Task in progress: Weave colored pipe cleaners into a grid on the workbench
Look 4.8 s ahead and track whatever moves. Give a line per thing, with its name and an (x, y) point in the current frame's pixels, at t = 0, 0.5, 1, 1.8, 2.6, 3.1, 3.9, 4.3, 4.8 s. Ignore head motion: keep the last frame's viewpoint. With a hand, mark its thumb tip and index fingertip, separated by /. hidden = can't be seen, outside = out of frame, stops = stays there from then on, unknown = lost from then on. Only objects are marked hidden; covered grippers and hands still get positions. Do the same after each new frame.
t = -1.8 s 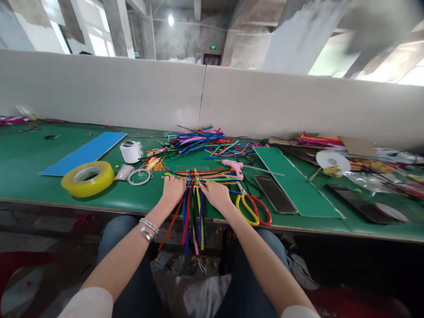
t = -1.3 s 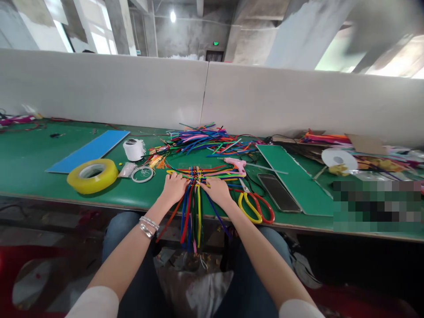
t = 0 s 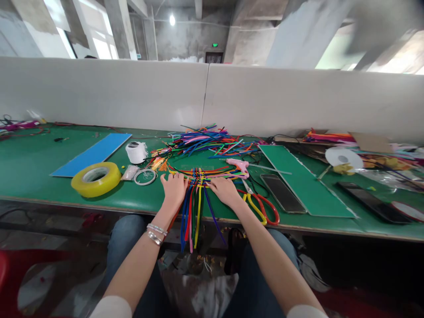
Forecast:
light blue pipe cleaner: hidden hidden hidden hidden (219, 154) (213, 133) (244, 124) (190, 159) (193, 165)
left hand: (187, 178)/(183, 178) (205, 196)/(201, 182) (209, 197)/(205, 185) (210, 197)/(210, 183) (211, 197)/(209, 182) (211, 197)/(209, 182) (209, 196)/(207, 184) (185, 162)/(201, 160) (194, 169)/(198, 178)
right hand: (208, 183)/(211, 185) (198, 188)/(196, 177) (203, 185)/(197, 178) (216, 149)/(216, 146) (211, 149)/(214, 145) (212, 138)/(214, 141) (236, 135)/(237, 137) (201, 185)/(199, 188) (200, 183)/(201, 172)

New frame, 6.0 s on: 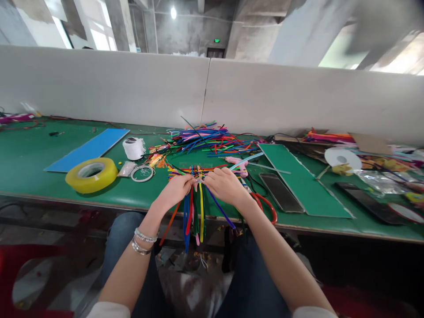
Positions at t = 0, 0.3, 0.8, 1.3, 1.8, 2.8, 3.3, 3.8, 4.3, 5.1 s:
light blue pipe cleaner: (233, 167) (233, 169) (232, 184) (249, 194) (253, 197) (252, 188) (266, 190) (261, 183) (240, 190) (241, 191)
left hand: (197, 179)/(195, 190) (185, 176)/(184, 181) (199, 177)/(202, 179) (210, 195)/(206, 193) (206, 193)/(201, 193) (207, 192)/(201, 184) (205, 192)/(202, 191) (206, 192)/(203, 193) (209, 194)/(203, 194) (206, 192)/(202, 195)
right hand: (204, 182)/(208, 184) (211, 178)/(215, 182) (204, 180)/(205, 185) (215, 179)/(216, 185) (211, 192)/(215, 192) (227, 182)/(220, 182) (237, 173)/(236, 170) (236, 161)/(230, 167) (212, 184)/(209, 183) (210, 184)/(209, 187)

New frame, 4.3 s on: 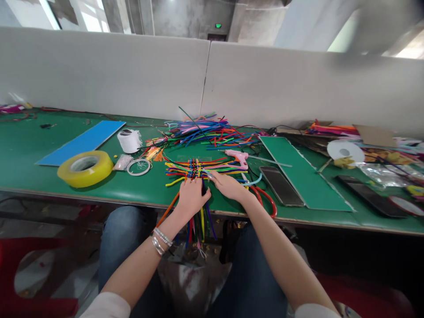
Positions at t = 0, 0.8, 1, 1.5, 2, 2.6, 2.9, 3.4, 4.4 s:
left hand: (208, 188)/(201, 188) (205, 186)/(201, 189) (204, 185)/(201, 188) (206, 186)/(201, 189) (203, 185)/(201, 187) (202, 186)/(198, 185) (201, 185)/(197, 180) (200, 185)/(194, 183) (198, 183)/(197, 192)
right hand: (212, 178)/(208, 177) (209, 178)/(208, 181) (207, 179)/(208, 183) (207, 181)/(210, 187) (204, 181)/(208, 186) (204, 180)/(206, 186) (204, 180)/(205, 187) (204, 180)/(205, 186) (204, 180)/(202, 184)

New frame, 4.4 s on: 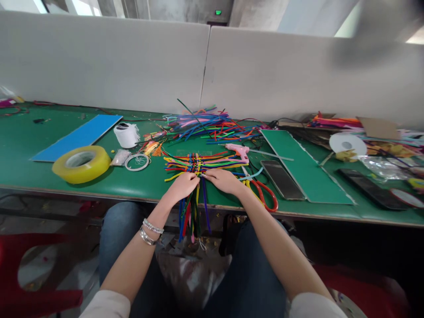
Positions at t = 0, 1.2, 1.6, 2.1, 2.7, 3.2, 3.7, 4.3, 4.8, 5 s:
left hand: (199, 177)/(197, 187) (197, 180)/(197, 174) (199, 180)/(197, 172) (199, 177)/(198, 178) (194, 171)/(195, 173) (193, 170)/(194, 172) (196, 174)/(193, 175) (198, 182)/(192, 176) (193, 186)/(192, 179) (188, 195)/(190, 185)

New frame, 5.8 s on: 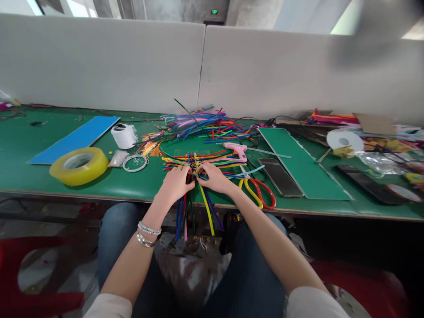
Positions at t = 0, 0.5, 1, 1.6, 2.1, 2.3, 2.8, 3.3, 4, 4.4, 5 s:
left hand: (194, 181)/(191, 174) (197, 183)/(192, 186) (192, 174)/(186, 180) (199, 183)/(193, 192) (201, 188)/(193, 191) (198, 187)/(192, 184) (190, 182)/(187, 176) (192, 182)/(189, 182) (191, 181)/(188, 188) (192, 179)/(188, 185) (197, 181)/(194, 181)

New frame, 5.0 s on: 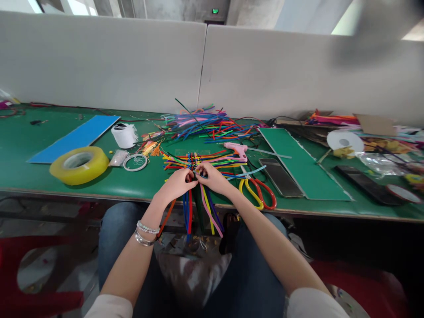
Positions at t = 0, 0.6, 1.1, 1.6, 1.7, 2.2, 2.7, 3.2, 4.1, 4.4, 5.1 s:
left hand: (198, 181)/(194, 180) (197, 184)/(189, 185) (197, 185)/(191, 172) (194, 180)/(192, 177) (193, 181)/(192, 176) (193, 172)/(191, 172) (196, 175)/(193, 171) (194, 172)/(193, 173) (189, 168)/(187, 171) (193, 182)/(186, 177) (195, 184)/(189, 178)

